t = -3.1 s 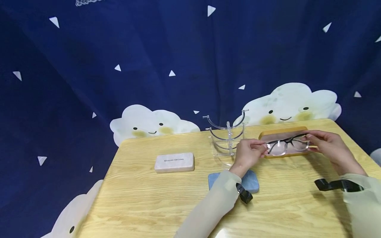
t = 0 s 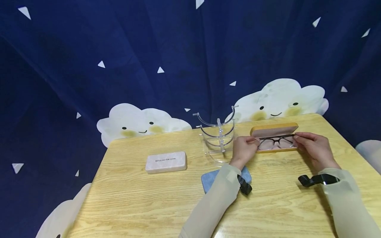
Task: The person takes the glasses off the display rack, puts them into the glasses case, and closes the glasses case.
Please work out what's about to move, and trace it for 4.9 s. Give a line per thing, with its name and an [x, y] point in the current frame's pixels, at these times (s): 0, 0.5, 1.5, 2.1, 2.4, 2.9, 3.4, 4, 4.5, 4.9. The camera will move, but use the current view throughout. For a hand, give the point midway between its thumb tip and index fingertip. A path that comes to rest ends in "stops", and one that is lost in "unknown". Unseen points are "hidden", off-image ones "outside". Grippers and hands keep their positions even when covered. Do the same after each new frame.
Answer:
right hand: [294, 135] [295, 135] [301, 126] [299, 125] [299, 126] [298, 126] [299, 128] [298, 129] [297, 131] [296, 133]

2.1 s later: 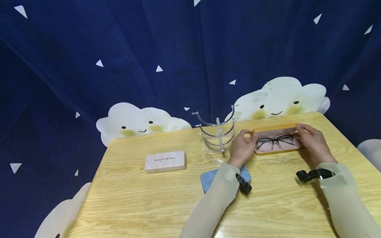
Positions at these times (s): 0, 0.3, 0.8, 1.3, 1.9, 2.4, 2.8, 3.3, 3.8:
left hand: [257, 132] [256, 132] [257, 132] [259, 134] [259, 136] [259, 138] [259, 139] [259, 146] unknown
right hand: [300, 124] [299, 125] [298, 125] [299, 127] [298, 128] [298, 131] [297, 132] [298, 139] unknown

